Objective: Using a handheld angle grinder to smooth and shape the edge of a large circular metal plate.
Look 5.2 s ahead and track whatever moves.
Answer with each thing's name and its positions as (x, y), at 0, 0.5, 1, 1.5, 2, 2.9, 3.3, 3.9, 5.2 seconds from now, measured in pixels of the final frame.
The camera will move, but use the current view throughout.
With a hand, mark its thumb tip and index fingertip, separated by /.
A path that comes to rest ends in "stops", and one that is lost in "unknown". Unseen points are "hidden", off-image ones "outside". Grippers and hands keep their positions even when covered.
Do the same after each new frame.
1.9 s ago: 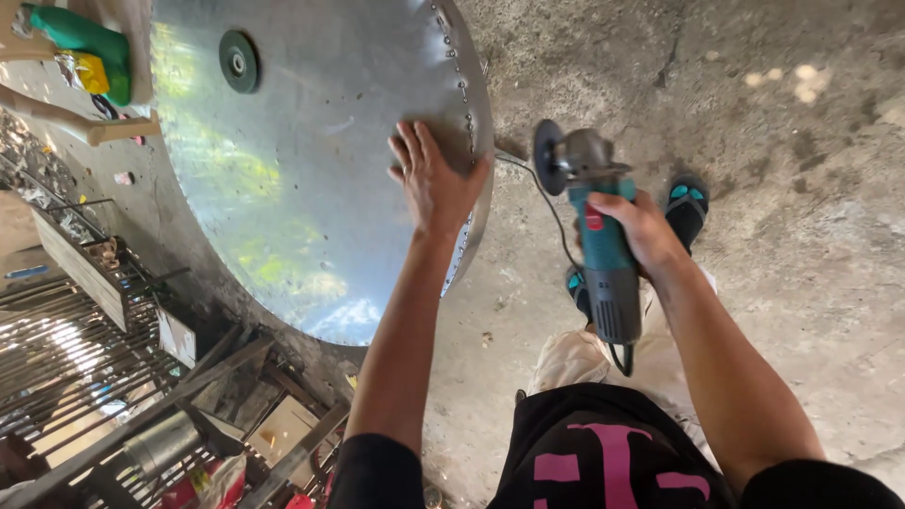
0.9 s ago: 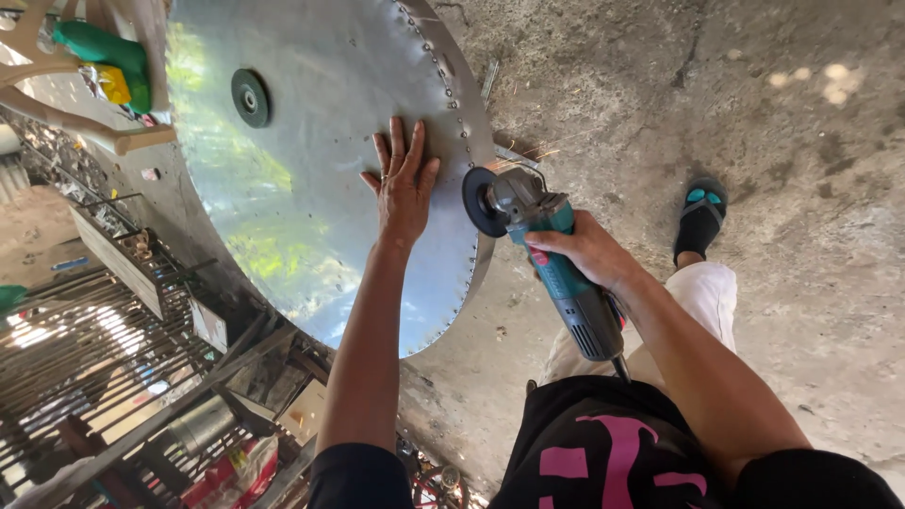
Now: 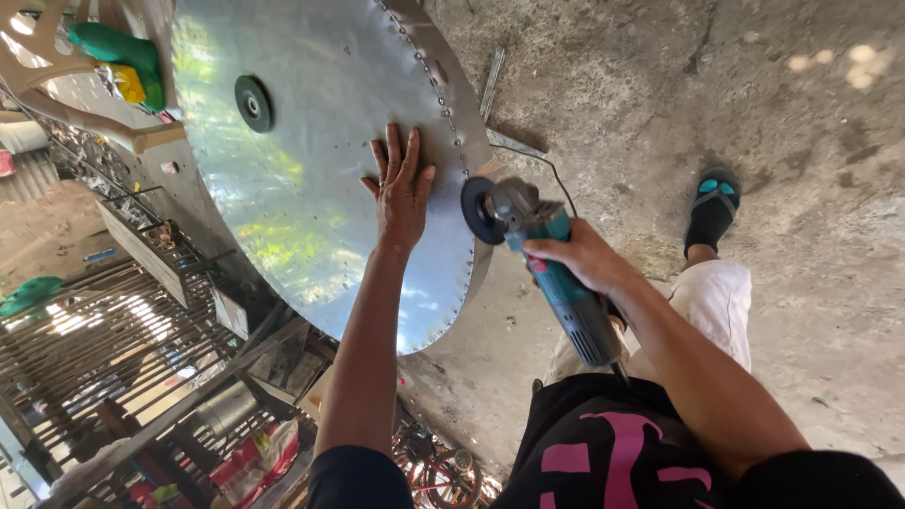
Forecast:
teal angle grinder: (552, 264) (553, 265) (551, 259) (556, 302) (560, 280) (560, 295) (555, 276) (550, 242) (563, 270)
left hand: (433, 167)/(417, 131) (436, 170)/(419, 134) (430, 167)/(413, 132) (425, 159)/(407, 126) (433, 173)/(412, 140) (446, 256)/(429, 223) (448, 262)/(433, 228) (457, 268)/(441, 234) (442, 204)/(424, 172)
right hand: (525, 249)/(533, 252) (528, 245)/(530, 245) (524, 243)/(532, 249) (530, 280)/(536, 286) (534, 258)/(540, 264) (525, 277)/(534, 282) (518, 258)/(531, 262) (513, 225)/(525, 231) (533, 248)/(542, 256)

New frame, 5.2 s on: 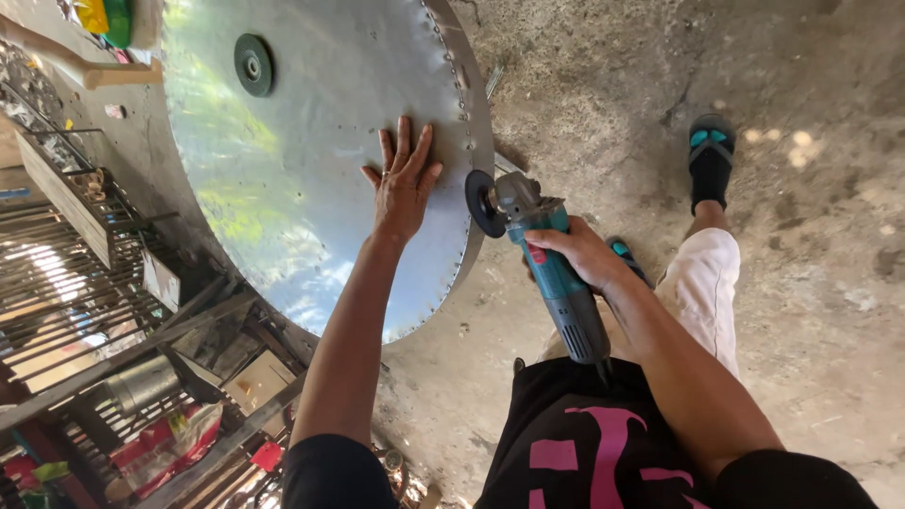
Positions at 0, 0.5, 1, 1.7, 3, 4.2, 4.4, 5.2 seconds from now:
teal angle grinder: (550, 260) (542, 277) (546, 291) (538, 220) (516, 300) (498, 298) (491, 294) (466, 265)
left hand: (440, 166)/(428, 127) (431, 257)/(421, 220) (431, 280)/(424, 244) (440, 291)/(436, 256) (420, 288)/(363, 226) (419, 314)/(374, 248) (417, 318)/(372, 251) (419, 324)/(374, 259)
right hand: (530, 234)/(531, 242) (517, 253)/(523, 261) (515, 269)/(522, 278) (502, 196)/(510, 205) (482, 286)/(501, 297) (464, 289)/(481, 293) (457, 285)/(474, 289) (430, 257)/(447, 260)

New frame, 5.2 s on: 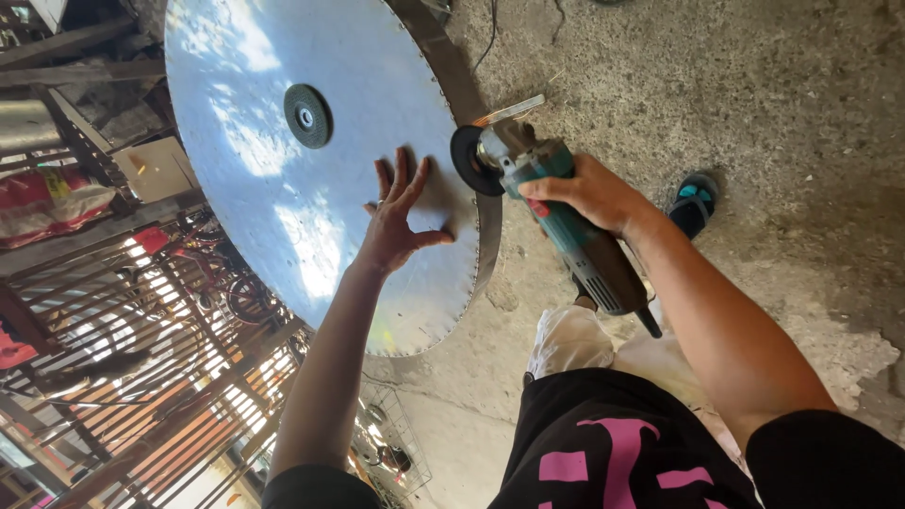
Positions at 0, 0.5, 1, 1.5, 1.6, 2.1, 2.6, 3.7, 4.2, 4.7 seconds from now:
teal angle grinder: (557, 213) (563, 204) (565, 231) (563, 202) (564, 183) (563, 207) (558, 184) (612, 304) (673, 321) (687, 319)
left hand: (454, 246)/(426, 159) (455, 248)/(427, 161) (452, 249)/(424, 164) (457, 249)/(429, 163) (458, 248)/(431, 162) (455, 244)/(425, 157) (457, 244)/(424, 157) (506, 184)/(467, 99) (478, 172)/(441, 127) (468, 290)/(451, 256)
right hand: (526, 193)/(531, 198) (533, 186)/(534, 187) (535, 209)/(543, 218) (532, 181)/(542, 194) (528, 161)/(540, 175) (530, 185)/(541, 195) (525, 163)/(537, 174) (605, 275)/(596, 277) (673, 288)/(664, 282) (702, 292)/(685, 283)

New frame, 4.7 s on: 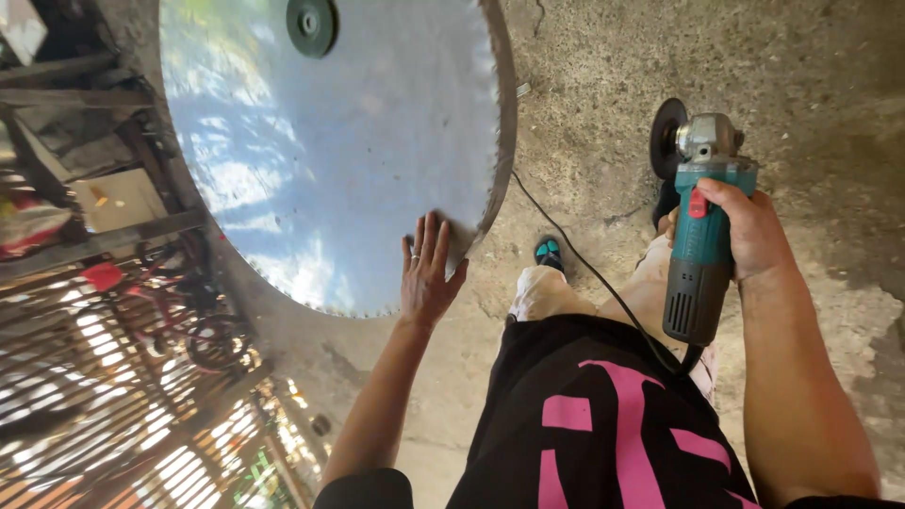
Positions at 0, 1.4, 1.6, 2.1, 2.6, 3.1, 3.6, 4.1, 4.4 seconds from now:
teal angle grinder: (701, 223) (631, 277) (598, 255) (628, 174) (612, 168) (612, 161) (588, 164) (662, 124) (576, 124)
left hand: (465, 262)/(442, 221) (501, 182)/(477, 142) (490, 188)/(479, 149) (458, 175)/(446, 139) (452, 153)/(446, 118) (447, 147)/(444, 114) (448, 140)/(445, 106) (443, 135)/(431, 101) (472, 101)/(463, 57)
right hand: (711, 183)/(689, 190) (652, 241)/(636, 242) (600, 213)/(600, 218) (588, 154)/(648, 148) (570, 156)/(636, 142) (573, 150)/(631, 138) (552, 155)/(608, 142) (622, 97)/(656, 96) (600, 72)/(590, 82)

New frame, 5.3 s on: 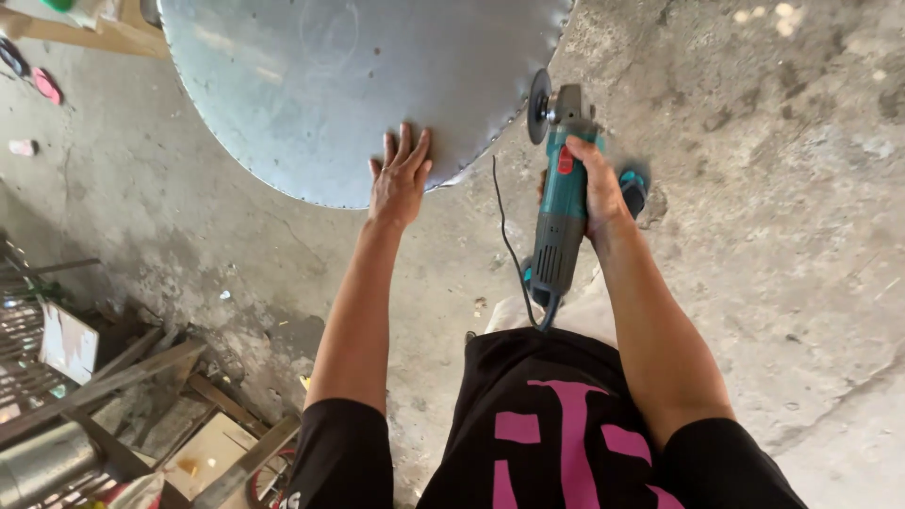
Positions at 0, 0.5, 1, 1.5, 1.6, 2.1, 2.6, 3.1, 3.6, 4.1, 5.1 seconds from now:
teal angle grinder: (566, 187) (552, 159) (458, 180) (411, 173) (409, 169) (413, 162) (414, 165) (413, 167) (411, 172) (391, 182) (408, 173)
left hand: (430, 163)/(425, 132) (426, 169)/(414, 116) (387, 83)/(399, 49) (406, 46)/(417, 3) (405, 45)/(416, 1) (400, 38)/outside stops
right hand: (576, 140)/(556, 157) (573, 118)/(549, 135) (479, 149)/(470, 150) (439, 157)/(426, 157) (438, 153)/(424, 152) (429, 141)/(423, 145) (433, 143)/(428, 147) (427, 143)/(424, 146) (423, 150)/(419, 152) (401, 157)/(401, 156) (420, 151)/(414, 153)

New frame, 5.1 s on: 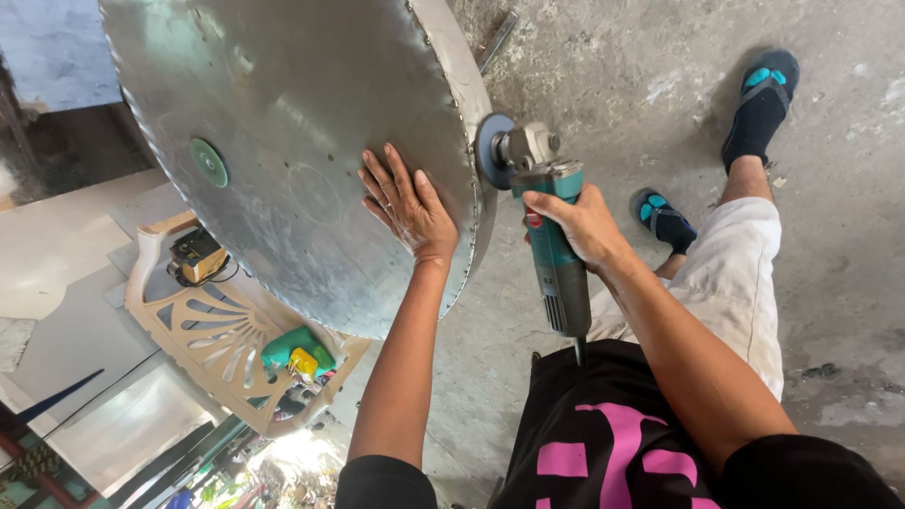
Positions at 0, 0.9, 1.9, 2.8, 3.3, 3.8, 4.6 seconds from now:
teal angle grinder: (550, 223) (551, 225) (573, 230) (570, 220) (569, 216) (574, 211) (579, 208)
right hand: (528, 199)/(532, 207) (527, 201)/(533, 205) (551, 202)/(557, 210) (548, 196)/(556, 204) (541, 203)/(549, 194) (546, 191)/(559, 186) (547, 189)/(558, 183)

